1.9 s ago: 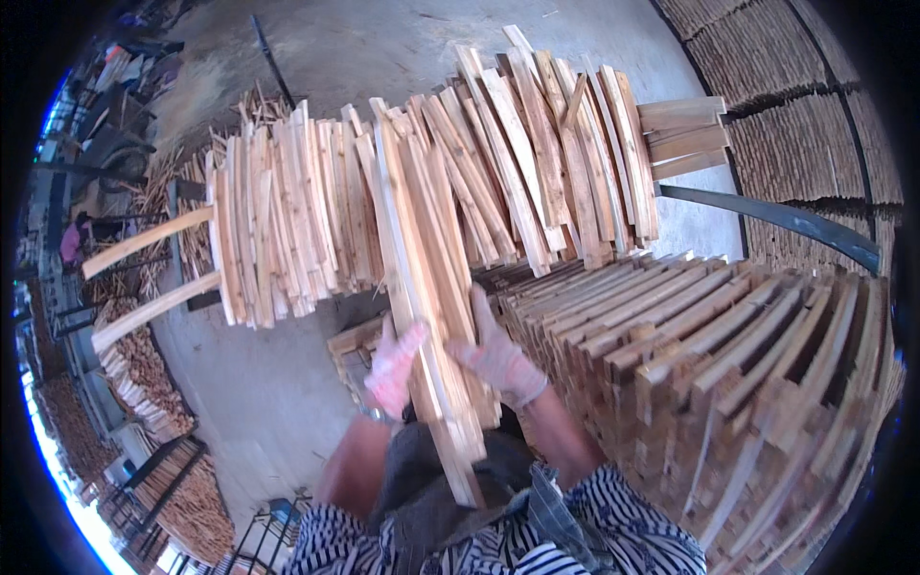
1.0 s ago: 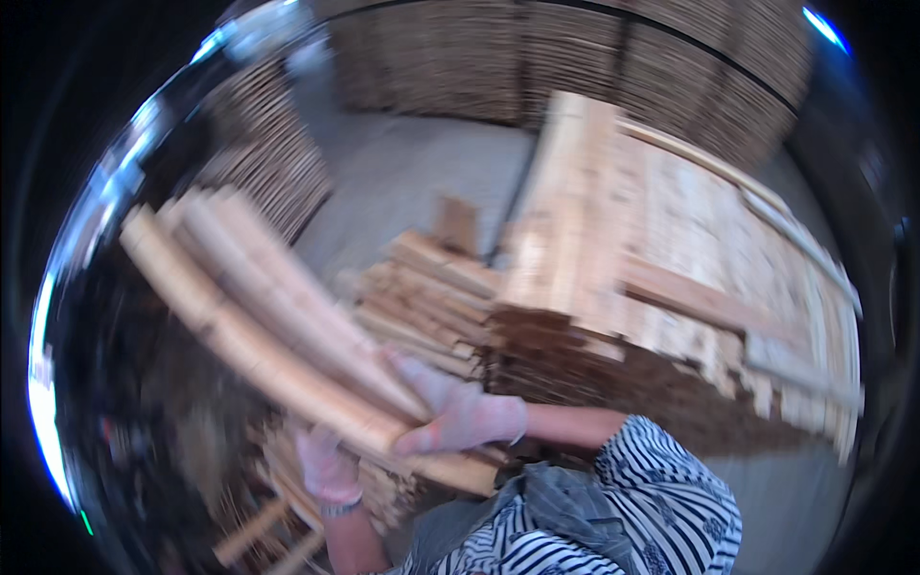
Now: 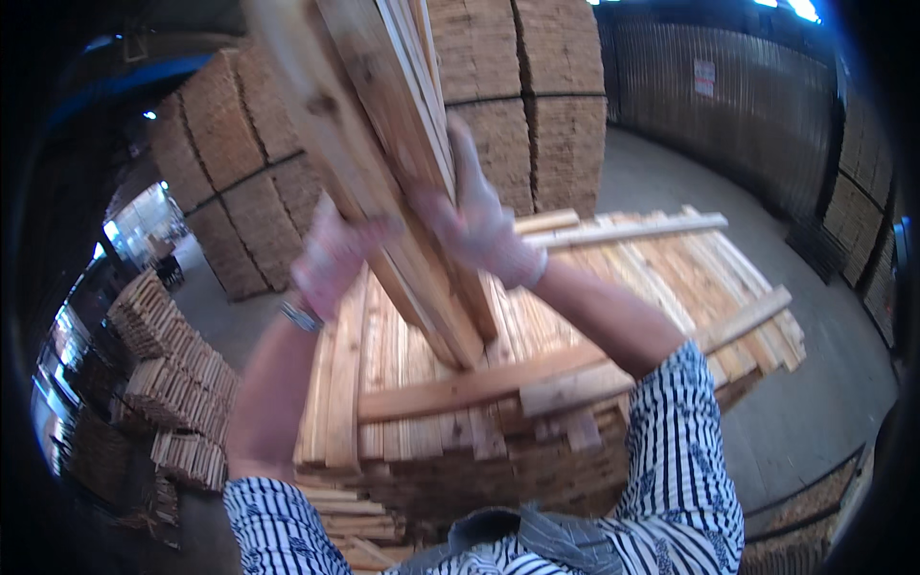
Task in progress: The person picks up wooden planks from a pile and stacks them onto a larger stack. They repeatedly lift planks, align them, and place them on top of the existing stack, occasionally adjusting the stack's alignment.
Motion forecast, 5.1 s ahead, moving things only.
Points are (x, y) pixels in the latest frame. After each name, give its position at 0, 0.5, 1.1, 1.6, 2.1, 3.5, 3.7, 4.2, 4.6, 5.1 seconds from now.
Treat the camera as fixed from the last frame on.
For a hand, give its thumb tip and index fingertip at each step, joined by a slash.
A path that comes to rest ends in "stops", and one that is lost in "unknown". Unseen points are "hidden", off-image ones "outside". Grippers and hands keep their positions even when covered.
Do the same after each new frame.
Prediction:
bundle of pale wooden planks: (395, 165) (412, 133) (543, 317) (531, 339) hidden hidden hidden hidden hidden hidden
curved wooden plank: hidden hidden hidden (535, 320) (535, 320) (535, 320) (535, 320) (551, 320) (347, 376) (344, 374)
pale wooden plank: hidden hidden hidden (501, 344) (501, 344) (506, 339) (505, 324) (360, 362) stops
knotty wooden plank: hidden hidden hidden (567, 327) (567, 327) (567, 327) (567, 327) (567, 327) (567, 327) (473, 354)
small bunch of wooden planks: hidden hidden hidden (651, 296) (584, 292) stops
left hand: (372, 215)/(358, 172) (426, 165)/(405, 139) (508, 277)/(504, 297) (444, 288)/(432, 302) (413, 311)/(380, 278) (332, 315)/(313, 304) (345, 309)/(330, 296) (342, 306)/(333, 293) (333, 311)/(330, 300) (326, 311)/(332, 306)
right hand: (410, 199)/(454, 120) (441, 146)/(484, 90) (529, 261)/(529, 278) (628, 249)/(636, 243) (450, 329)/(468, 279) (448, 313)/(459, 291) (470, 290)/(468, 281) (528, 278)/(525, 255) (476, 280)/(492, 234) (442, 314)/(450, 305)

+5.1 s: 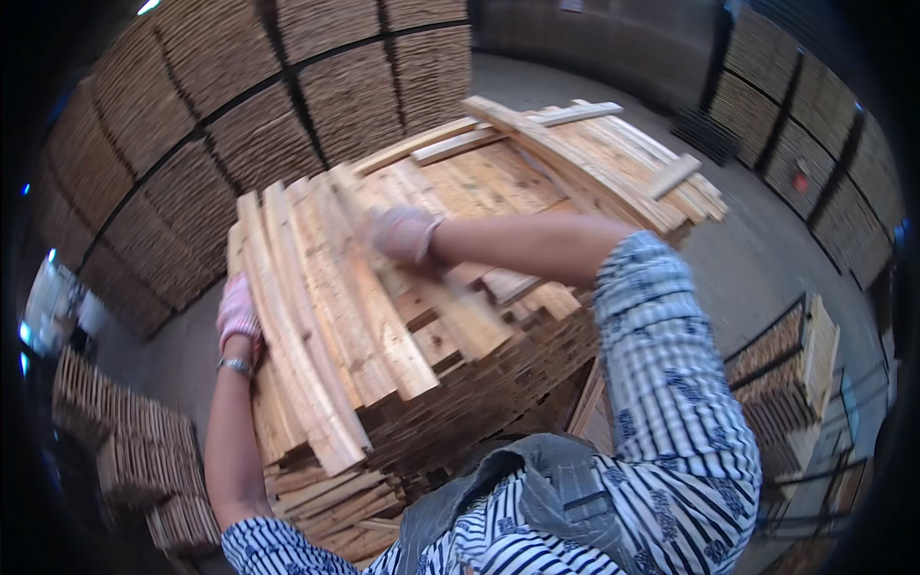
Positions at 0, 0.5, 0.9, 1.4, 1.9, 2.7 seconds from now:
knotty wooden plank: (417, 266) (400, 276) stops
small bunch of wooden planks: (575, 161) (571, 167) (550, 157) (428, 232) (449, 227) (454, 242)
narrow wooden plank: hidden hidden hidden (542, 160) (542, 160) (575, 182)
right hand: (370, 238)/(373, 229) (552, 169)/(555, 129) (502, 133)/(509, 114) (397, 218)/(386, 189) (415, 210)/(417, 185) (526, 182)/(530, 143)

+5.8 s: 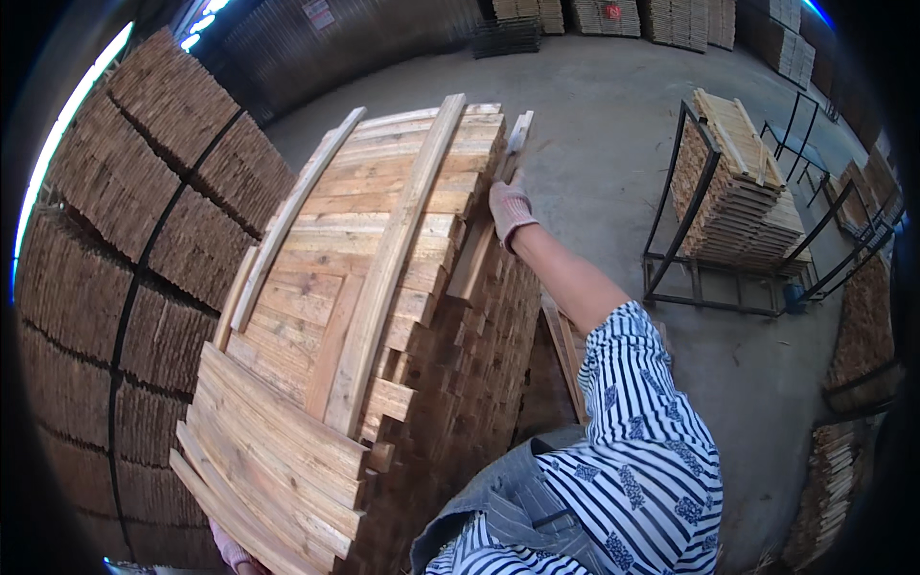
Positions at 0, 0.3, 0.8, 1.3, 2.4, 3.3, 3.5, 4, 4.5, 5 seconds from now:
curved wooden plank: (233, 520) (233, 520) (233, 520) (233, 520) (233, 520) (233, 520) (233, 520) (233, 520) (284, 556) outside
pale wooden plank: (237, 496) (237, 496) (237, 496) (237, 496) (237, 496) (237, 496) (237, 496) (237, 496) (287, 547) outside
narrow wooden plank: (492, 208) (520, 228) (491, 293) (457, 331) (485, 387) (272, 346) (280, 357) (288, 346) (300, 360) (300, 360)
left hand: (209, 511)/(225, 499) (208, 519)/(223, 510) (210, 512)/(219, 504) (205, 505)/(213, 495) (229, 510)/(220, 501) (238, 504)/(219, 496) (238, 507)/(219, 502) (220, 503)/(213, 501) (232, 483)/(214, 494) outside
right hand: (492, 184)/(516, 171) (516, 197)/(532, 182) (489, 241)/(507, 222) (449, 277)/(482, 256) (474, 352)/(483, 312) (257, 354)/(239, 333) (259, 362)/(248, 342) (261, 367)/(258, 322) (255, 368)/(252, 328) (259, 361)/(253, 328)

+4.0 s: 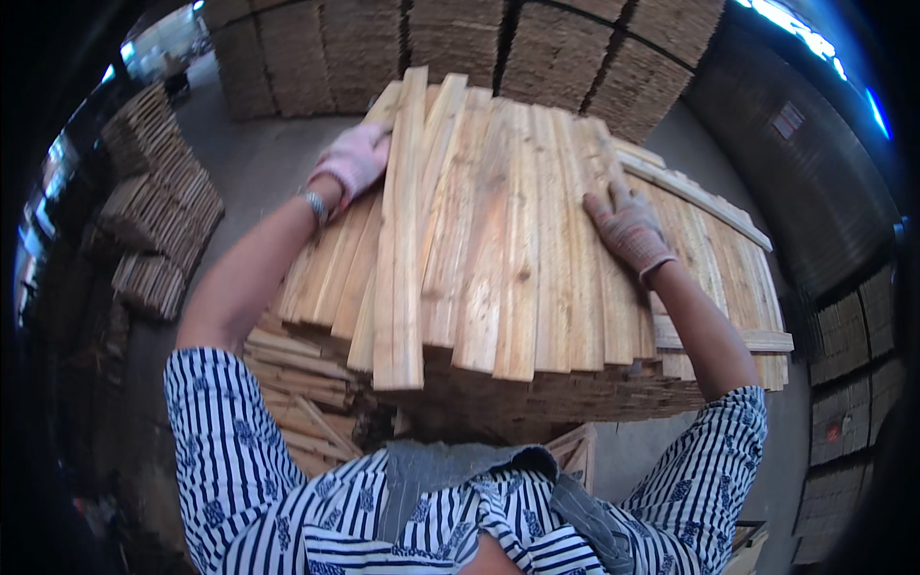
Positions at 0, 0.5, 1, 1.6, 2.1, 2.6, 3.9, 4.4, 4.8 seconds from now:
curved wooden plank: (400, 230) (389, 257) (292, 369) (383, 360) (387, 366) (389, 367) (430, 372) (469, 359) (451, 401)
pale wooden plank: (420, 194) (377, 243) (297, 389) (389, 366) (394, 371) (400, 371) (429, 380) (469, 367) (453, 413)
left hand: (396, 141)/(386, 128) (443, 163)/(408, 132) (196, 286)/(212, 278) (319, 324)/(319, 326) (317, 328)/(322, 331) (332, 330)/(336, 336) (352, 340)/(352, 323) (397, 333)/(366, 317) (375, 374)/(352, 355)
right hand: (588, 199)/(616, 184) (580, 188)/(604, 175) (583, 190)/(601, 173) (582, 189)/(598, 173) (583, 189)/(596, 172) (585, 188)/(597, 173) (581, 191)/(597, 174) (580, 204)/(592, 188) (592, 190)/(614, 159)

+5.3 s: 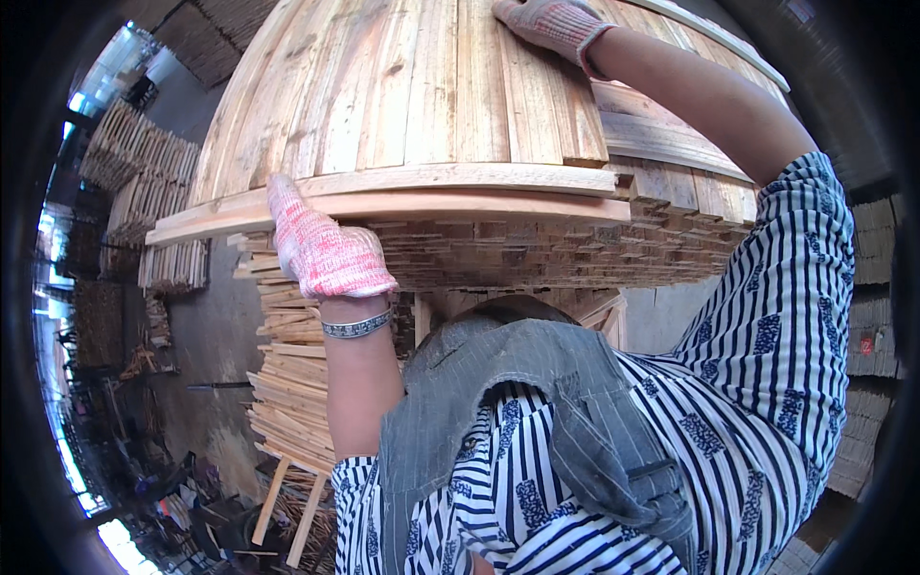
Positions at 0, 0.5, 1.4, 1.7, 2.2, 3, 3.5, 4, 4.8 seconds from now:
curved wooden plank: (388, 191) (395, 214) (698, 330) (666, 379) (610, 339) hidden hidden hidden hidden
pale wooden plank: (392, 206) (400, 230) (689, 336) (658, 377) (605, 342) hidden hidden hidden hidden
left hand: (316, 205)/(284, 190) (330, 234)/(286, 202) (703, 289)/(721, 204) (557, 325)/(576, 277) (457, 314)/(444, 283) (371, 421)/(387, 420) (381, 399)/(390, 401) (395, 344)/(375, 360) (340, 374)/(333, 385)
right hand: (505, 9)/outside (489, 13)/outside (701, 297)/(752, 267) (657, 371)/(690, 378) (619, 342)/(631, 345) (479, 302)/(483, 300) (386, 330)/(397, 330) (379, 306)/(392, 313) (369, 337)/(376, 341)

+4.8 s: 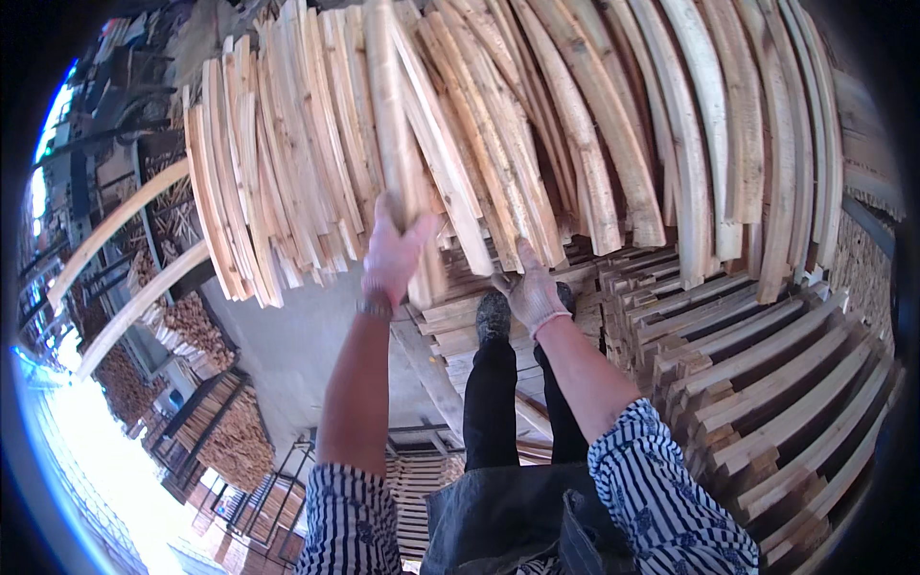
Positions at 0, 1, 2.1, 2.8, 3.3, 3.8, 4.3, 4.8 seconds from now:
bundle of reddish and pale wooden planks: (431, 144) (442, 160) (428, 163) (439, 232) (440, 239) (448, 237) (408, 254) (400, 403)
left hand: (423, 218)/(386, 197) (412, 223)/(426, 222) (397, 237)/(416, 229) (448, 342)/(428, 312) (391, 253)/(415, 240) (428, 267)/(441, 256) (378, 308)/(413, 285) (401, 379)/(431, 364)
right hand: (524, 241)/(512, 240) (497, 236)/(493, 259) (457, 193)/(464, 195) (513, 321)/(497, 324) (517, 308)/(507, 313) (517, 300)/(513, 304) (508, 312)/(496, 313) (518, 402)/(518, 380)

